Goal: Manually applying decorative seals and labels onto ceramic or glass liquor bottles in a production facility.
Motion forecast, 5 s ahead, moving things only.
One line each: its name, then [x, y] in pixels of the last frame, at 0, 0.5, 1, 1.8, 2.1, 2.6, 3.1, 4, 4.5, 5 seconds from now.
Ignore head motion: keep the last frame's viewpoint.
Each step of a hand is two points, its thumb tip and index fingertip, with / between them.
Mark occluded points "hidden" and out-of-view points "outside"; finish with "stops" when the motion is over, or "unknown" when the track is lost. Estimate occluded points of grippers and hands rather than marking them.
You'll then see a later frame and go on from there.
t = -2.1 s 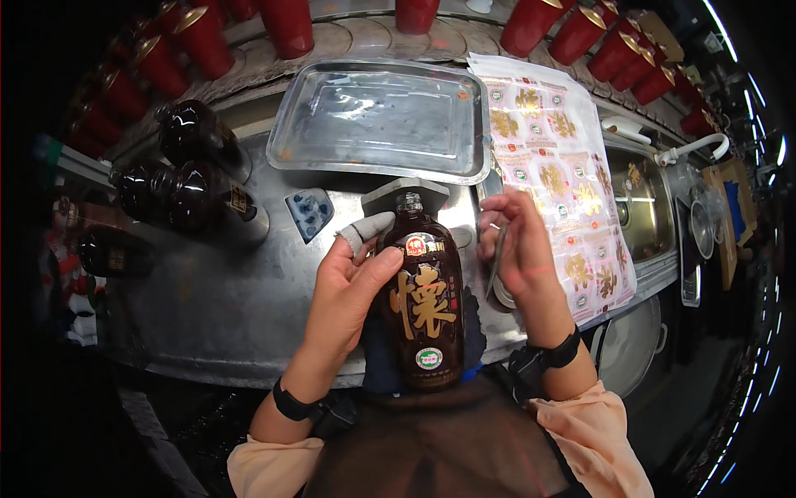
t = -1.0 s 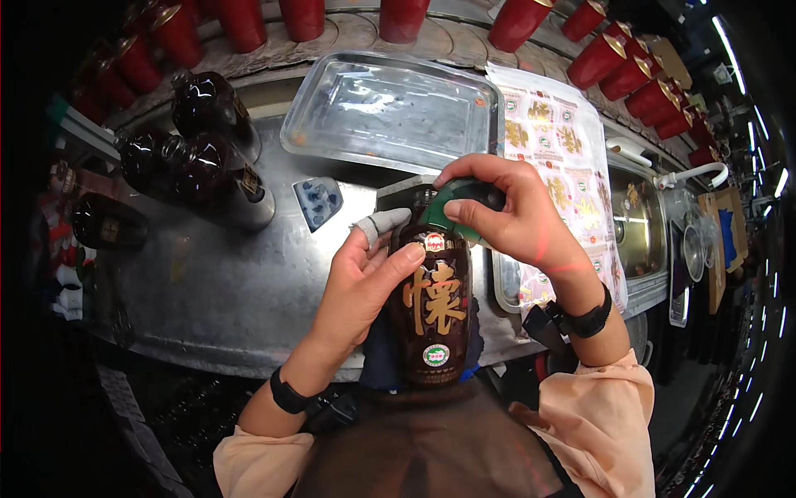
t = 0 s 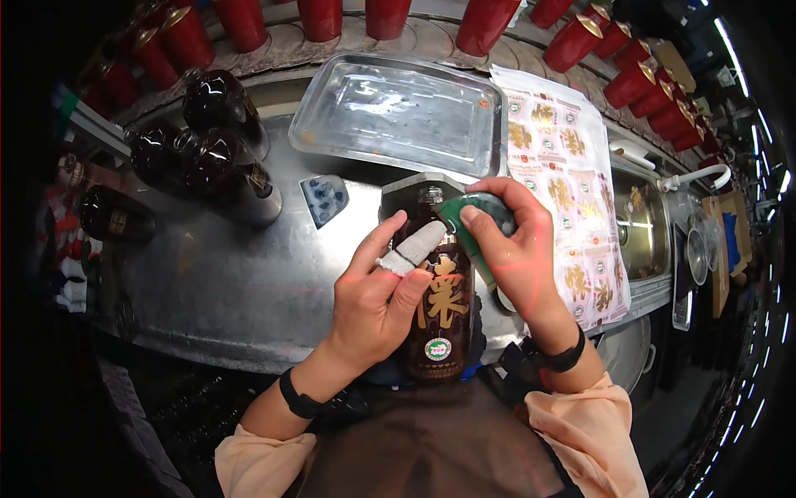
green plastic scraper: [474, 224] [480, 236] [485, 240] [489, 233] [436, 251] [428, 234] [495, 253] [495, 232] [505, 237] hidden
left hand: [431, 274]/[417, 271] [427, 268]/[409, 271] [420, 253]/[412, 258] [423, 283]/[421, 252] [375, 280]/[388, 243] [375, 276]/[387, 243] [388, 275]/[391, 254] [426, 251]/[419, 241] [382, 238]/[372, 260] [444, 175]/[422, 170]
right hand: [471, 212]/[473, 196] [483, 220]/[486, 204] [486, 224]/[490, 209] [490, 228]/[497, 206] [467, 278]/[448, 266] [435, 245]/[430, 221] [490, 226]/[495, 216] [495, 211]/[495, 200] [505, 219]/[509, 204] [452, 351]/[486, 278]

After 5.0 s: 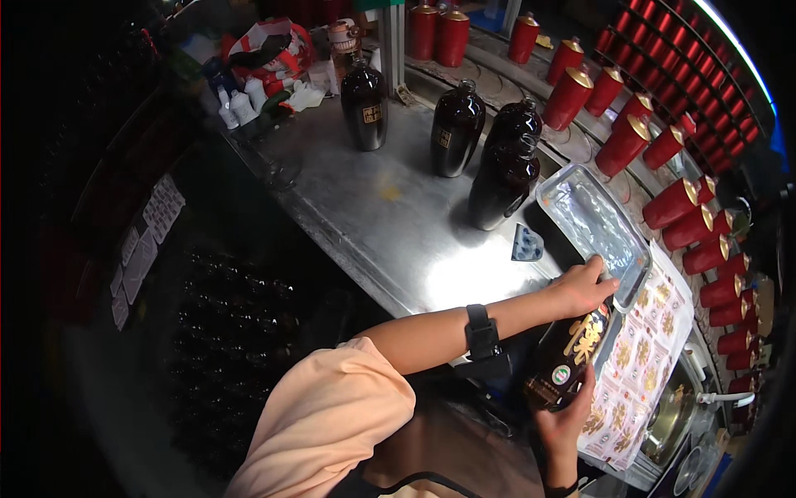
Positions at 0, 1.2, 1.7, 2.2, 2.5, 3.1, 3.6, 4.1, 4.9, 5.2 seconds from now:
dark brown glass bottle with gold lettering and red emblem: [572, 351] outside [263, 429] [277, 418] hidden hidden hidden hidden hidden hidden
dark brown glass bottle: [364, 106] [364, 106] [364, 106] [364, 106] [364, 106] [372, 109] [496, 312] [563, 369] [620, 397] outside
green plastic scraper: hidden [476, 419] hidden hidden hidden hidden [534, 428] [557, 454] [585, 485] outside
left hand: [616, 284]/[597, 275] outside [246, 429]/[245, 435] [258, 415]/[254, 418] [228, 329]/[223, 321] [391, 85]/[355, 73] [495, 238]/[539, 222] [604, 354]/[597, 322] [645, 416]/[656, 347] [646, 386]/[638, 321]
right hand: [533, 402]/[592, 364] [450, 396]/[429, 345] [464, 400]/[451, 355] [462, 411]/[467, 363] [484, 404]/[492, 356] [556, 389]/[579, 357] [510, 410]/[568, 321] [541, 440]/[609, 390] [614, 462]/[609, 429] outside

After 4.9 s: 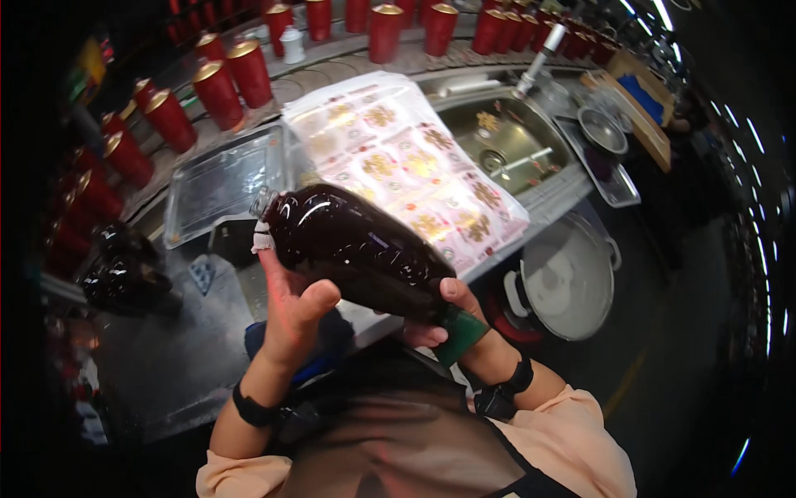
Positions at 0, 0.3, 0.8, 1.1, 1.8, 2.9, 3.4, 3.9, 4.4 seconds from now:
dark brown glass bottle: [358, 253] [598, 257] [571, 277] [568, 276] [564, 277] [427, 236] [264, 311] [265, 315] [272, 306]
green plastic scraper: [458, 335] [517, 326] [560, 317] hidden hidden [520, 315] [470, 223] [495, 179] [502, 177]
left hand: [322, 284]/[284, 207] [246, 297]/[245, 227] [199, 291]/[220, 253] [185, 286]/[206, 253] [164, 301]/[181, 272] [338, 313]/[334, 256] [246, 297]/[237, 269] [244, 300]/[244, 273] [248, 285]/[246, 265]
right hand: [450, 286]/[399, 276] [604, 286]/[615, 272] [563, 293]/[592, 278] [558, 299]/[586, 283] [556, 301]/[583, 281] [503, 264]/[464, 249] [448, 187]/[452, 180] [471, 165]/[482, 168] [488, 157]/[493, 160]

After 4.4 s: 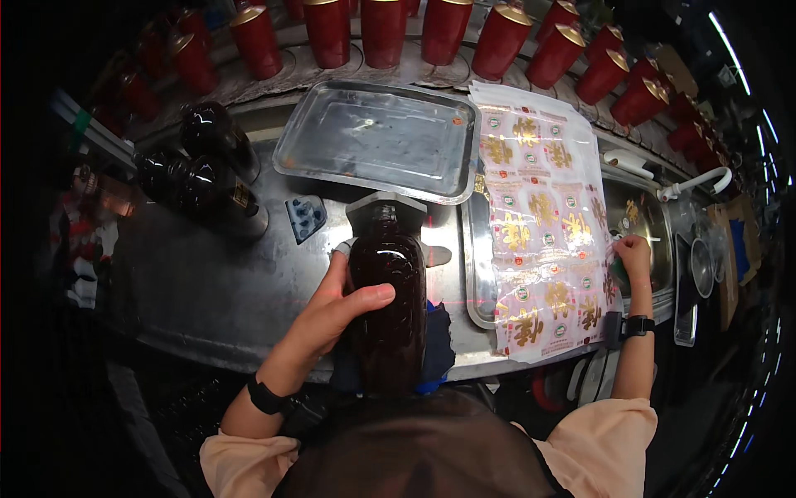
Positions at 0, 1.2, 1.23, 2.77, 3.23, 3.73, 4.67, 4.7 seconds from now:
left hand: [389, 287]/[380, 247] [378, 297]/[352, 242] [382, 297]/[356, 242] [384, 364]/[355, 267] [385, 366]/[366, 290] [387, 366]/[368, 284] [380, 297]/[357, 233] [380, 299]/[357, 236]
right hand: [618, 243]/[620, 248] [420, 364]/[420, 353] [420, 366]/[420, 355] [399, 371]/[406, 288] [400, 378]/[406, 292] [400, 375]/[405, 290] [411, 283]/[426, 256] [412, 285]/[427, 255]

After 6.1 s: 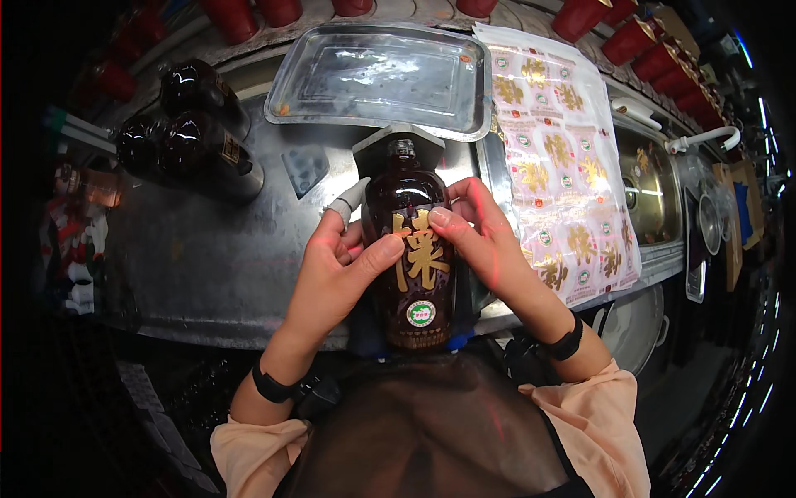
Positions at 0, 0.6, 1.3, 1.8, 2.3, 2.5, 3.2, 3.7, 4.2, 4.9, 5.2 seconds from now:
green plastic scraper: hidden hidden hidden hidden hidden hidden [493, 273] [426, 326] [398, 364] [469, 318] [479, 309]
left hand: [398, 237]/[370, 183] [411, 338]/[357, 223] [414, 291]/[366, 207] [405, 318]/[355, 218] [407, 325]/[360, 218] [408, 327]/[360, 219] [414, 335]/[356, 224] [379, 322]/[358, 226] [376, 319]/[366, 223] [407, 342]/[357, 231] [406, 371]/[405, 303]
right hand: [431, 214]/[439, 199] [446, 329]/[455, 248] [435, 269]/[448, 247] [449, 309]/[453, 257] [443, 322]/[452, 256] [442, 323]/[451, 255] [489, 280]/[500, 241] [454, 348]/[443, 339] [409, 385]/[395, 384] [465, 316]/[484, 305] [472, 311]/[489, 300]

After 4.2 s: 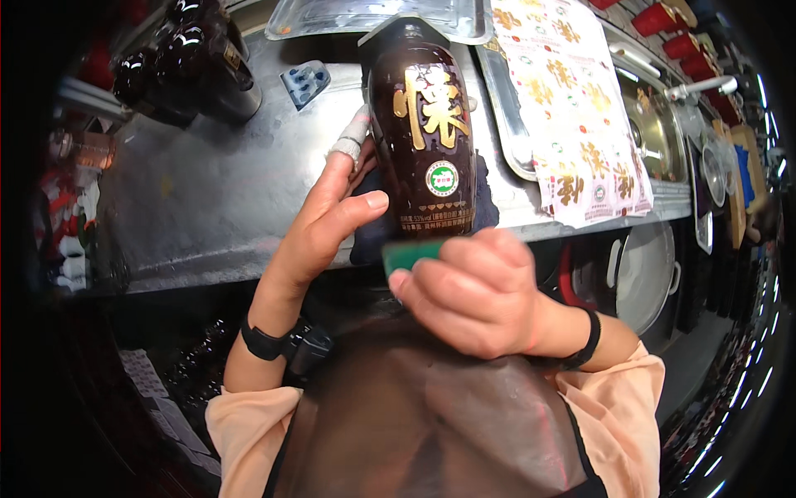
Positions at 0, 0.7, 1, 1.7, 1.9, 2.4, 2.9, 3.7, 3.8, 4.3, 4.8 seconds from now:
green plastic scraper: [412, 259] [489, 210] [500, 196] [453, 98] [480, 56] [403, 97] [486, 135] [482, 115] [490, 114] [498, 135] [482, 140]
gold character decal with round green seal: [434, 137] [427, 143] [428, 141] [427, 148] [431, 148] [431, 163] [430, 148] [425, 145] [423, 144] stops
left hand: [383, 199]/[370, 112] [421, 231]/[361, 122] [420, 275]/[416, 192] [418, 176]/[352, 92] [427, 155]/[356, 81] [430, 157]/[352, 81] [422, 129]/[369, 75] [415, 122]/[361, 64] [411, 122]/[359, 63] [442, 166]/[451, 127] [416, 166]/[419, 126]
right hand: [425, 290]/[409, 281] [484, 206]/[503, 197] [492, 198]/[509, 186] [450, 109]/[454, 79] [465, 65]/[467, 46] [415, 107]/[410, 79] [477, 115]/[487, 112] [476, 101]/[490, 95] [483, 95]/[495, 94] [492, 118]/[505, 113] [479, 125]/[491, 117]

